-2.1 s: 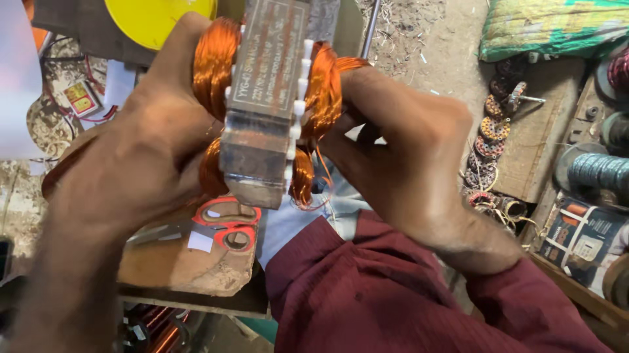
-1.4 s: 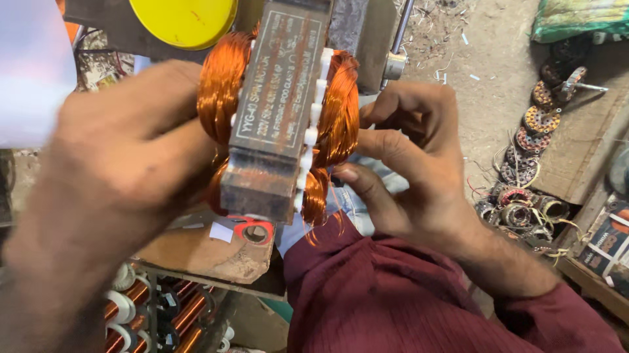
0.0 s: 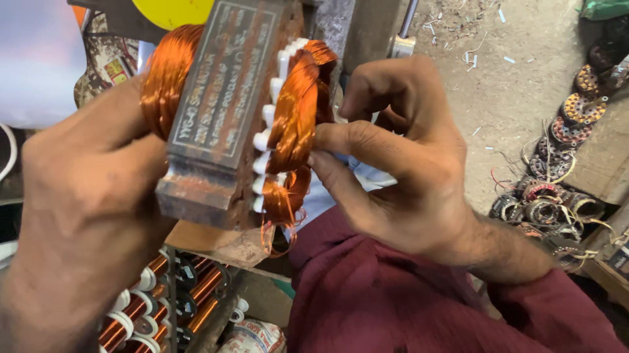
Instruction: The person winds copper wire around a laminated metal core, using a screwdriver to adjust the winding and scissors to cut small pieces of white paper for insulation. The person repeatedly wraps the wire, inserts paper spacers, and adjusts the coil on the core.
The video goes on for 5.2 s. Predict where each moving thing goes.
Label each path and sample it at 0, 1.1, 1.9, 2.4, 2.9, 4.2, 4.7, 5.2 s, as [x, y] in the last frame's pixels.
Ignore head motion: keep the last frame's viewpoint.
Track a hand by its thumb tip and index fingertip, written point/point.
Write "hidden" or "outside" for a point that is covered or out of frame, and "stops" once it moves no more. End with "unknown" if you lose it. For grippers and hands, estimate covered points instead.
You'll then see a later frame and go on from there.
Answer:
metal stator core with copper windings: [234, 113] [248, 131] hidden hidden hidden [331, 90] [331, 90] [290, 151]
red-handled scissors: [222, 217] [222, 217] [285, 199] [331, 232] [306, 218] [227, 228] stops
white insulation paper strip: [224, 224] [224, 224] [249, 232] [239, 224] [233, 225] stops
small white paper spacer: hidden hidden hidden hidden [222, 251] [272, 239] [344, 181] [359, 172]
left hand: [200, 153]/[193, 136] [204, 163]/[188, 143] [226, 250]/[215, 252] [232, 253]/[216, 240] [229, 256]/[210, 244] [263, 242]/[253, 240] [158, 190]/[131, 175] [212, 158]/[207, 152]
right hand: [317, 150]/[320, 131] [303, 151]/[304, 134] [336, 196]/[326, 197] [358, 288]/[347, 248] [328, 266]/[325, 247] [288, 234]/[278, 226] [365, 191]/[361, 174] [349, 190]/[344, 158]

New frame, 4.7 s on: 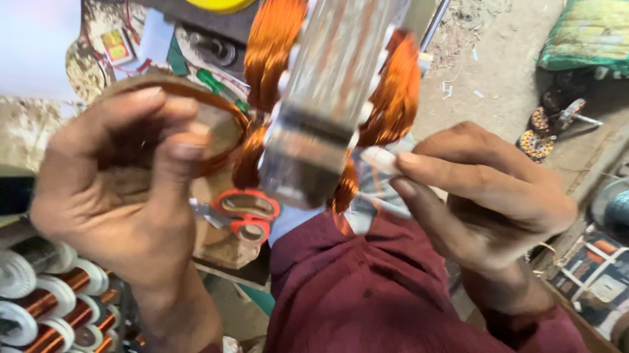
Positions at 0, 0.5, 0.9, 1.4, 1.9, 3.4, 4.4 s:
metal stator core with copper windings: [329, 93] [324, 124] [332, 115] [332, 104] [397, 71] [379, 53] [366, 55]
small white paper spacer: [380, 160] [401, 150] [419, 142] [444, 131] hidden hidden hidden
left hand: [187, 137]/[156, 116] [250, 113]/[252, 103] [256, 112]/[253, 96] [281, 111]/[284, 76] [360, 72]/[385, 35] [356, 70]/[426, 14] [434, 81]/[441, 37]
right hand: [397, 173]/[404, 151] [378, 173]/[382, 137] [382, 169]/[388, 148] [415, 152]/[437, 140] [470, 126]/[501, 95] [504, 112]/[510, 74] [465, 96]/[492, 57]

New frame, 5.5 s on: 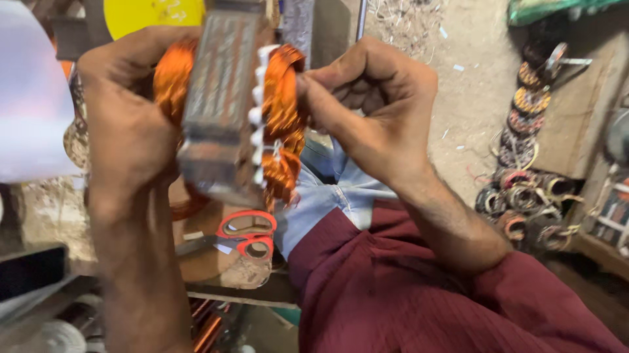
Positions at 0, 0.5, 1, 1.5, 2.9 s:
metal stator core with copper windings: [228, 106] [297, 41] stops
red-handled scissors: [221, 238] [166, 244] [202, 243] [289, 232] [172, 247]
white insulation paper strip: [224, 249] [166, 253] [211, 245] [185, 256] [180, 226]
left hand: [222, 71]/[210, 35] [173, 255]/[156, 259] [221, 259]/[211, 260] [195, 259]/[179, 251] [224, 246]/[210, 232]
right hand: [317, 80]/[327, 90] [256, 235]/[223, 241] [279, 224]/[255, 224] [325, 263]/[323, 236] [240, 237]/[222, 227]

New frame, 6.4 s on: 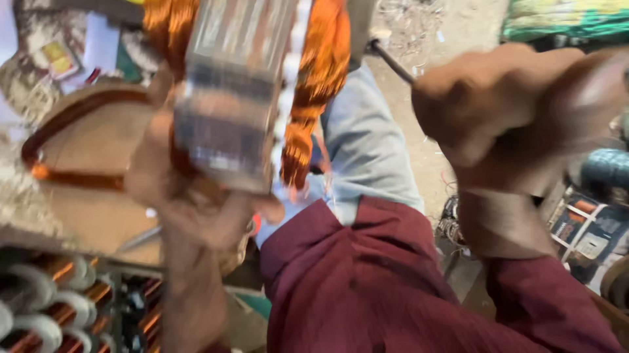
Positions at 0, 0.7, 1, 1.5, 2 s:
metal stator core with copper windings: [246, 78] [157, 56] [172, 111] [210, 62] outside
metal vise handle rod: [395, 65] [383, 42] [383, 42] [356, 93] outside
left hand: [273, 158]/[217, 91] [188, 74]/outside [137, 140]/[84, 111] [163, 132]/[204, 66] [168, 92]/[220, 74]
right hand: [497, 25]/[453, 94] [348, 128]/[382, 101] [329, 68]/outside [344, 112]/[363, 85] outside

